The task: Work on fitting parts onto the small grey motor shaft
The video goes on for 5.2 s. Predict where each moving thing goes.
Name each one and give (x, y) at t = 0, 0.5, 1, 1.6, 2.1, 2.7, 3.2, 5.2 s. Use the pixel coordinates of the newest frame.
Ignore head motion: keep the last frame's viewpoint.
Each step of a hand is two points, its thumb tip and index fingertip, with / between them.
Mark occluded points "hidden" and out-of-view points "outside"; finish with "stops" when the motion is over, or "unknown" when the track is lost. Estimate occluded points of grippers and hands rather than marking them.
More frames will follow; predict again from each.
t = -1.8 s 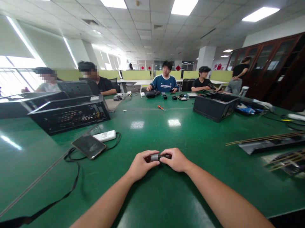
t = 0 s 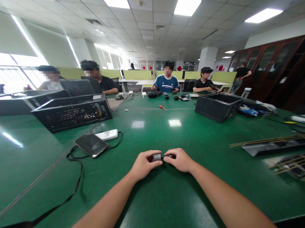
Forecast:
small grey motor with shaft: (157, 157) (157, 158) (157, 157) (157, 157) (157, 157) (157, 156) (156, 156) outside
right hand: (165, 160)/(163, 159) (166, 160)/(163, 159) (166, 160)/(164, 159) (167, 159)/(165, 159) (167, 159)/(166, 159) (169, 157)/(168, 158) (171, 157)/(169, 157) (44, 216)/(44, 209)

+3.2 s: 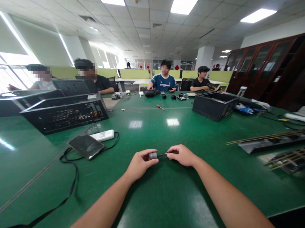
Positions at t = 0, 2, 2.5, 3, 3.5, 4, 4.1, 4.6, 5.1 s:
small grey motor with shaft: (153, 156) outside (74, 197) (123, 171) (157, 154) (156, 157) stops
right hand: (168, 156)/(166, 156) (34, 223)/(34, 216) unknown

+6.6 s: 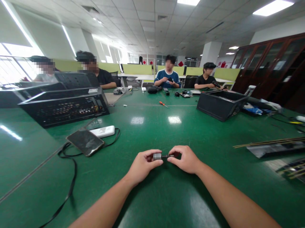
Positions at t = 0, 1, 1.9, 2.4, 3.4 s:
tiny dark shaft fitting: hidden hidden hidden (171, 153) (183, 145)
right hand: (169, 159)/(169, 158) (171, 158)/(170, 157) (172, 157)/(172, 156) (173, 156)/(172, 155) (183, 147)/(183, 147)

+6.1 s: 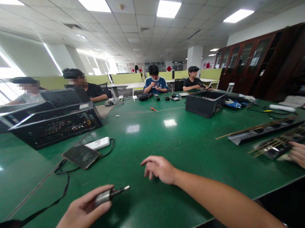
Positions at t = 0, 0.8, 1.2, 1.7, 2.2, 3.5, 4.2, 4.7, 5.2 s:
right hand: (145, 166)/(141, 167) (157, 162)/(155, 155) (156, 160)/(154, 158) (157, 159)/(155, 159) (157, 159)/(155, 158) (158, 157)/(156, 157) (159, 156)/(157, 156) stops

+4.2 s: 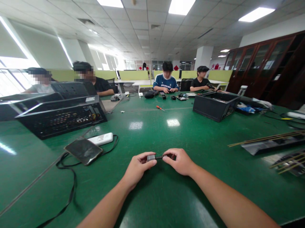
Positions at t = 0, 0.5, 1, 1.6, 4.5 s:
small grey motor with shaft: (151, 158) (150, 156) (149, 156) (149, 156) (83, 212)
tiny dark shaft fitting: hidden hidden (164, 154) (171, 151) hidden
left hand: (157, 161)/(156, 155) (156, 160)/(155, 154) (155, 159)/(155, 153) (155, 159)/(154, 153) (100, 210)/(102, 197)
right hand: (164, 158)/(162, 158) (164, 158)/(163, 158) (165, 157)/(163, 157) (172, 151)/(172, 153) (98, 197)/(104, 183)

